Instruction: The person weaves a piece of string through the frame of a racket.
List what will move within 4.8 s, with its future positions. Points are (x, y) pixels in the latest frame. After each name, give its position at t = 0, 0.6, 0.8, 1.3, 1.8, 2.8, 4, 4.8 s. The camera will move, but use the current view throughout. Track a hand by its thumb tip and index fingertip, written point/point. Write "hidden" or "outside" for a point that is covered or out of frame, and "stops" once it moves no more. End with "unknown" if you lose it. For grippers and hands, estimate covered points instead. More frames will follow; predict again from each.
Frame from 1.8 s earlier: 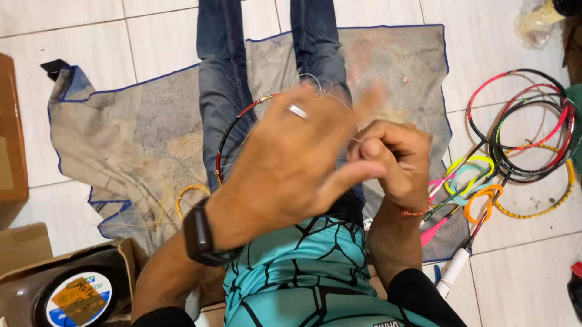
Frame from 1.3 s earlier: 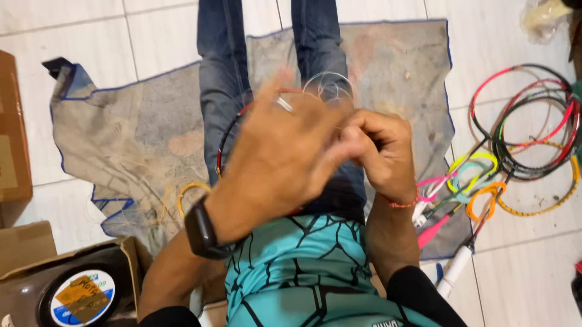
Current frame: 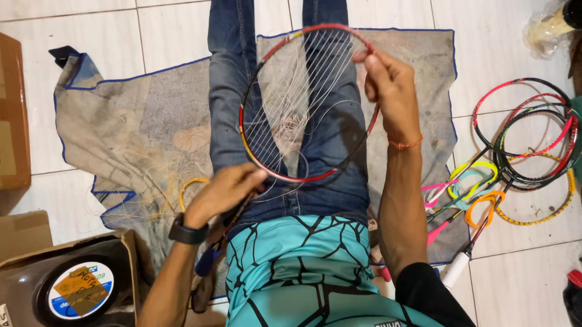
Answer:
red and black badminton racket: (266, 170) (282, 75) (281, 78) (239, 73) (232, 93) (279, 120) (244, 131) (262, 148)
white racket string: (291, 132) (295, 124) (298, 125) (291, 121) (289, 127) (298, 114) (286, 142) (289, 144)
left hand: (265, 168)/(254, 187) (306, 77)/(295, 111) (309, 77)/(292, 108) (268, 81)/(259, 101) (254, 101)/(275, 109) (311, 123)/(298, 144) (259, 137)/(265, 156) (281, 152)/(295, 147)
right hand: (371, 57)/(354, 60) (319, 96)/(296, 77) (311, 97)/(293, 79) (284, 137)/(298, 159) (242, 187)/(268, 198) (314, 123)/(309, 122) (315, 146)/(309, 140) (297, 163)/(295, 162)

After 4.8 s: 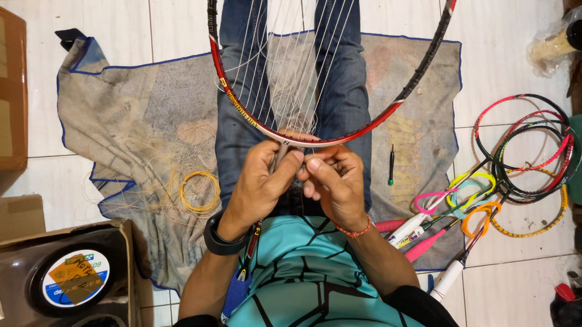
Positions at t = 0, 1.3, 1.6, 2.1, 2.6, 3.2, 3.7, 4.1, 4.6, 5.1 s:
red and black badminton racket: (286, 142) (290, 160) (276, 196) (280, 219) (281, 220) (279, 220) (265, 215) (273, 220) (279, 219) (281, 191)
white racket string: (305, 141) (301, 130) (316, 165) (313, 161) (309, 160) (307, 159) (295, 184) (290, 177) (299, 182) (297, 163)
left hand: (299, 148)/(314, 143) (300, 172)/(310, 146) (296, 203)/(298, 202) (294, 227)/(300, 235) (295, 227)/(304, 229) (294, 227)/(303, 223) (284, 221)/(288, 233) (292, 226)/(302, 228) (294, 224)/(306, 228) (295, 201)/(286, 221)
right hand: (312, 160)/(308, 159) (317, 155)/(309, 152) (378, 103)/(371, 100) (392, 61)/(396, 60) (397, 53)/(395, 51) (397, 54)/(396, 56) (506, 69)/(497, 77) (457, 3)/outside (443, 13)/outside (404, 33)/(431, 2)

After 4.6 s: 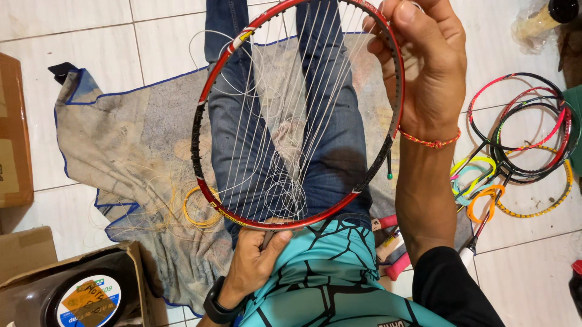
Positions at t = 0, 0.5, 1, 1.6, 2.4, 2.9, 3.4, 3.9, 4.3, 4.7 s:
red and black badminton racket: (270, 227) (271, 199) (275, 149) (283, 167) (272, 166) (270, 168) (237, 158) (214, 160) (230, 161) (168, 155)
white racket string: (286, 189) (285, 170) (289, 161) (306, 191) (298, 195) (297, 205) (283, 170) (258, 180) (269, 181) (248, 144)
left hand: (288, 230)/(302, 233) (287, 208)/(282, 228) (291, 155)/(298, 157) (301, 172)/(313, 164) (293, 166)/(292, 195) (292, 182)/(304, 196) (254, 164)/(260, 134) (232, 159)/(250, 164) (252, 166)/(252, 203) (188, 157)/(187, 131)
right hand: (401, 12)/outside (370, 34)/(392, 1) (376, 140)/(349, 131) (318, 142)/(316, 136) (308, 160)/(294, 151) (309, 163)/(318, 167) (354, 150)/(353, 153) (338, 88)/(329, 91) (270, 154)/(272, 159) (359, 74)/(356, 78)

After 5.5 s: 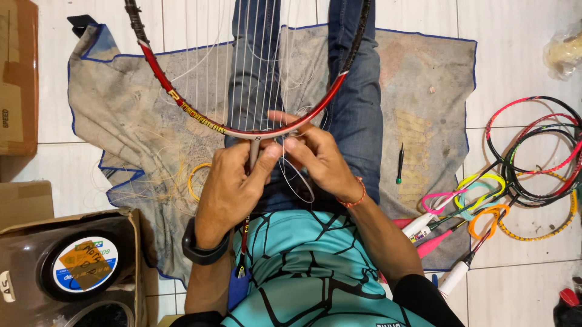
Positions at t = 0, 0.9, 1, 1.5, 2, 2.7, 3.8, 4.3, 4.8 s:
red and black badminton racket: (256, 136) (231, 127) (234, 125) (259, 133) (234, 126) (227, 129) (222, 122) (267, 122) (272, 120)
white racket string: (291, 163) (292, 144) (296, 148) (292, 160) (282, 147) (288, 144) (274, 155) (293, 155) (288, 152)
left hand: (278, 144)/(269, 175) (262, 133)/(268, 132) (262, 134)/(268, 134) (282, 138)/(288, 138) (259, 131)/(269, 136) (252, 134)/(260, 133) (250, 127)/(258, 129) (283, 139)/(279, 148) (283, 151)/(287, 149)
right hand: (289, 142)/(277, 134) (327, 135)/(329, 113) (334, 140)/(337, 122) (317, 134)/(310, 135) (354, 87)/(356, 98) (333, 127)/(330, 141) (261, 206)/(276, 210) (298, 164)/(289, 152) (279, 213)/(287, 221)

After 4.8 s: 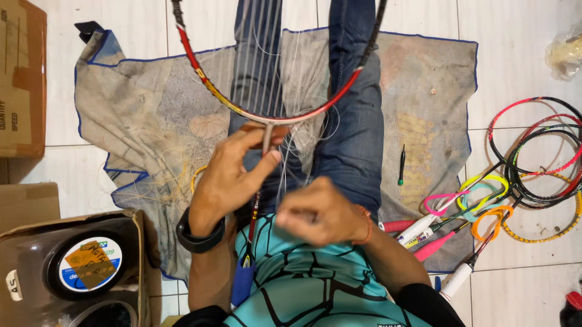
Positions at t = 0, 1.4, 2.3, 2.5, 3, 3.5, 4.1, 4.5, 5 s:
red and black badminton racket: (270, 123) (211, 129) (149, 140) (271, 137) (251, 140) (213, 119) (157, 88) (261, 134) (274, 123)
white racket string: (286, 154) (285, 138) (298, 131) (305, 148) (302, 154) (302, 113) (280, 121) (308, 147) (304, 126)
left hand: (281, 153)/(285, 151) (234, 137)/(250, 139) (184, 137)/(209, 137) (284, 139)/(291, 143) (268, 146)/(278, 148) (227, 125)/(262, 130) (198, 92)/(227, 102) (271, 132)/(278, 169) (290, 131)/(293, 143)
right hand: (278, 215)/(286, 223) (367, 94)/(367, 96) (388, 96)/(387, 100) (340, 122)/(335, 123) (327, 130)/(319, 140) (378, 88)/(381, 77) (380, 88)/(379, 95) (338, 123)/(338, 148) (327, 121)/(329, 130)

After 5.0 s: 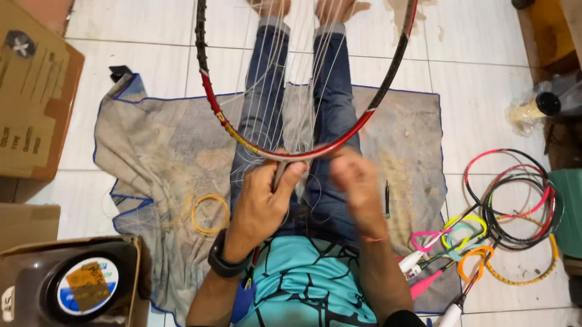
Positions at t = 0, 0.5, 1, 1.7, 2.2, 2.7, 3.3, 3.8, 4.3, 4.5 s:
red and black badminton racket: (284, 158) (255, 155) (242, 151) (278, 160) (270, 154) (244, 154) (258, 157) (246, 146) (286, 165) (288, 165)
white racket string: (305, 163) (299, 166) (293, 170) (299, 175) (299, 170) (307, 155) (292, 168) (292, 189) (302, 178) (301, 177)
left hand: (296, 164)/(297, 175) (271, 161)/(274, 157) (258, 160)/(268, 161) (290, 166)/(288, 179) (286, 162)/(287, 171) (257, 161)/(260, 162) (277, 166)/(281, 167) (265, 155)/(271, 151) (321, 177)/(290, 199) (318, 177)/(297, 196)
right hand: (323, 160)/(325, 168) (339, 146)/(338, 132) (347, 138)/(350, 125) (313, 163)/(314, 182) (323, 154)/(321, 151) (361, 135)/(363, 155) (321, 151)/(311, 152) (282, 177)/(283, 178) (348, 154)/(305, 132) (342, 158)/(311, 132)

